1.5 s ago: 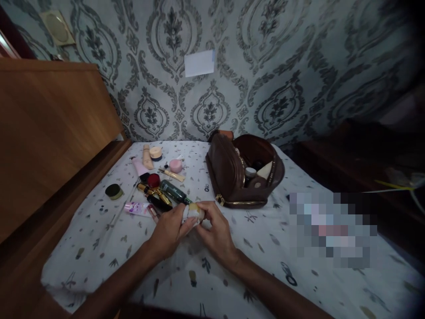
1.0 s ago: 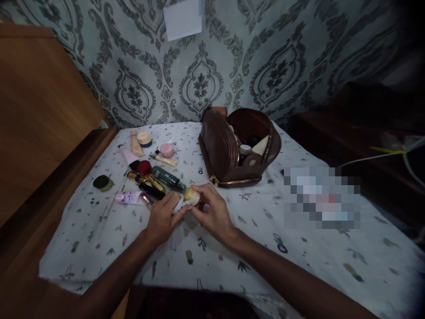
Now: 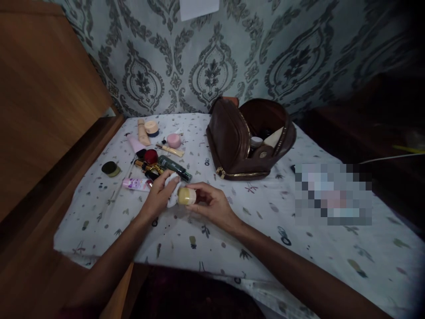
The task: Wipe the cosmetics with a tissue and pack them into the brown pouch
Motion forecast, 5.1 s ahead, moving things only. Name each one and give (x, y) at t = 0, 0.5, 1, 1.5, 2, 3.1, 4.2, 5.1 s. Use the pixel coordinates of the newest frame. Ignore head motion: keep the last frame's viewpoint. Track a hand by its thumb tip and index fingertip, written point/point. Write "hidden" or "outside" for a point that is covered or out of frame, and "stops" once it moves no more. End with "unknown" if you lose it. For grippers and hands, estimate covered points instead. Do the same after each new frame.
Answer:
white tissue: (172, 191) (184, 191) (181, 195) (191, 195) (182, 190) (203, 201) (267, 173) (243, 190)
small pale yellow cream jar: (187, 196) (192, 191) (190, 196) (190, 196) (190, 196) (213, 187) (305, 183) (256, 191)
left hand: (179, 177)/(178, 181) (192, 194)/(195, 183) (179, 185)/(188, 185) (195, 201)/(198, 182) (187, 196)/(188, 180) (205, 203)/(219, 204) (256, 180)/(277, 154) (261, 200)/(252, 184)
right hand: (185, 208)/(185, 189) (191, 199)/(187, 191) (194, 193)/(185, 195) (194, 192)/(193, 193) (192, 195)/(188, 192) (218, 171)/(208, 188) (315, 175)/(289, 179) (255, 196)/(248, 186)

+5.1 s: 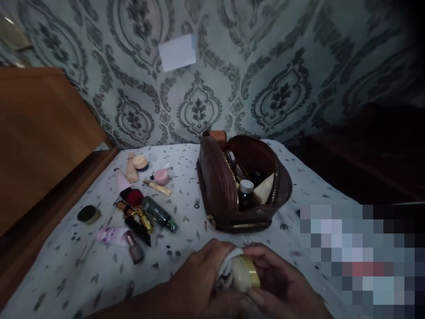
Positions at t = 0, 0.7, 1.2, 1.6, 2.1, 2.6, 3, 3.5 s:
white tissue: (227, 269) (137, 265) (111, 249) (95, 240) (122, 263) (209, 279) (206, 267) (206, 265)
small pale yellow cream jar: (244, 273) (156, 227) (167, 202) (169, 205) (182, 212) (258, 158) (246, 177) hidden
left hand: (249, 299)/(241, 254) (141, 233)/(154, 249) unknown
right hand: (241, 288)/(235, 258) (152, 235)/(154, 218) (162, 208)/(164, 198) (166, 212)/(166, 200) (177, 223)/(177, 200) (256, 168)/(251, 154) (249, 184)/(242, 176) (240, 201)/(240, 193)

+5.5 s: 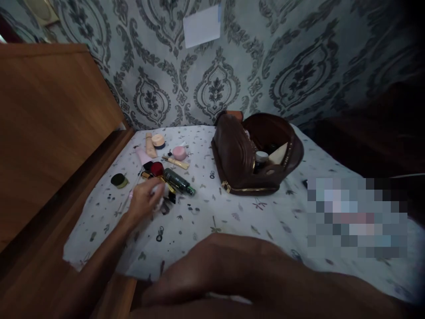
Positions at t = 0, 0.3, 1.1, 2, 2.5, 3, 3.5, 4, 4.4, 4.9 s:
white tissue: (158, 197) (132, 189) (140, 188) (138, 196) (173, 224) (187, 217) (186, 222) (179, 219) (177, 222) (172, 229)
small gold and black bottle: (147, 175) (147, 175) (147, 175) (161, 185) (187, 212) (192, 212) (191, 211) (187, 211) stops
left hand: (162, 185)/(165, 187) (130, 173)/(130, 183) (139, 176)/(145, 173) (148, 190)/(151, 184) (172, 212)/(172, 209) (195, 225)/(189, 216) (189, 231)/(186, 210) (175, 223)/(177, 216) (179, 224)/(179, 206) (179, 221)/(179, 224)

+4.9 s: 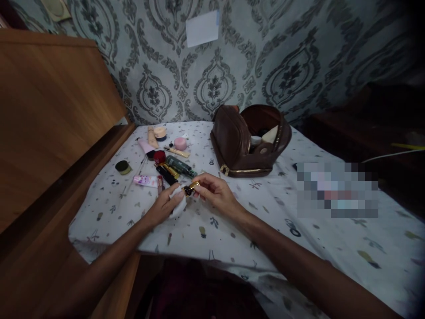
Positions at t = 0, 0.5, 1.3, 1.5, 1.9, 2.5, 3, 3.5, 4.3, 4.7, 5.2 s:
white tissue: (178, 199) (177, 208) (172, 203) (174, 201) (181, 196) (182, 200) (179, 200) (179, 202) (179, 209) (175, 194) (186, 199)
small gold and black bottle: (191, 189) (189, 192) (188, 192) (188, 191) (195, 191) (195, 191) (195, 191) (194, 192) (194, 194) (191, 188) (197, 200)
left hand: (185, 191)/(184, 197) (184, 183)/(187, 204) (180, 180)/(175, 194) (179, 182)/(175, 195) (181, 178)/(189, 174) (187, 184)/(185, 189) (184, 187)/(187, 176) (185, 186)/(186, 185) (184, 186)/(185, 187) (173, 171)/(173, 168) (182, 194)/(191, 189)
right hand: (193, 186)/(192, 185) (190, 189)/(187, 185) (186, 189)/(179, 189) (187, 188)/(180, 190) (188, 192)/(193, 195) (190, 194)/(189, 191) (192, 193)/(190, 188) (194, 193)/(190, 191) (189, 193)/(188, 198) (192, 185)/(192, 196) (193, 189)/(194, 201)

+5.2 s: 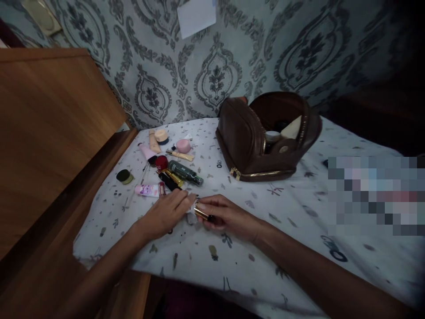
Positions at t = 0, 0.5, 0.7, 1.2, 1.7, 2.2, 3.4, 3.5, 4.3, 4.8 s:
white tissue: (191, 213) (181, 218) (179, 211) (203, 207) (189, 202) (192, 201) (189, 204) (187, 205) (187, 198) (185, 200)
small gold and black bottle: (203, 214) (199, 215) (199, 217) (199, 217) (199, 217) (200, 209) (198, 203) (197, 203) (195, 205) (192, 213)
left hand: (185, 207)/(196, 201) (188, 198)/(178, 209) (182, 187)/(179, 199) (192, 185)/(194, 179) (184, 183)/(185, 195) (185, 186)/(193, 185) (184, 189)/(188, 174) (182, 188)/(190, 181) (190, 191)/(194, 184) (185, 182)/(185, 199)
right hand: (196, 206)/(199, 217) (193, 223)/(189, 221) (193, 224)/(188, 217) (196, 212)/(197, 200) (198, 211)/(191, 206) (196, 208)/(192, 202) (195, 209)/(192, 209) (195, 208)/(191, 209) (195, 205)/(196, 202) (188, 226)/(190, 210)

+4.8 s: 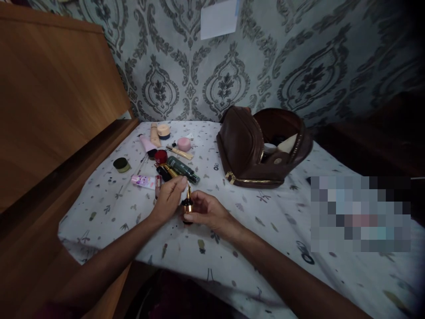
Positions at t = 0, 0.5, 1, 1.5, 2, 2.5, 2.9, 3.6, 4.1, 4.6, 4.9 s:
white tissue: (183, 194) (191, 191) (190, 191) (188, 198) (193, 198) (236, 178) (275, 181) (272, 190) stops
small gold and black bottle: (189, 206) (202, 185) (203, 186) (199, 191) (204, 193) (274, 163) (325, 116) (306, 134) (281, 148) stops
left hand: (186, 177)/(183, 193) (197, 186)/(201, 185) (199, 193)/(196, 188) (199, 193)/(202, 199) (201, 202)/(203, 192) (242, 184)/(246, 174) (275, 186)/(278, 161) (256, 196)/(283, 167) (256, 196)/(279, 172) (256, 195)/(283, 167) (256, 195)/(282, 166)
right hand: (184, 218)/(186, 204) (193, 201)/(193, 187) (204, 183)/(202, 183) (199, 190)/(195, 185) (201, 186)/(209, 191) (291, 141)/(288, 157) (365, 85)/(363, 104) (294, 133)/(299, 140) (271, 150)/(284, 154) (287, 152)/(275, 151) (287, 155)/(273, 154)

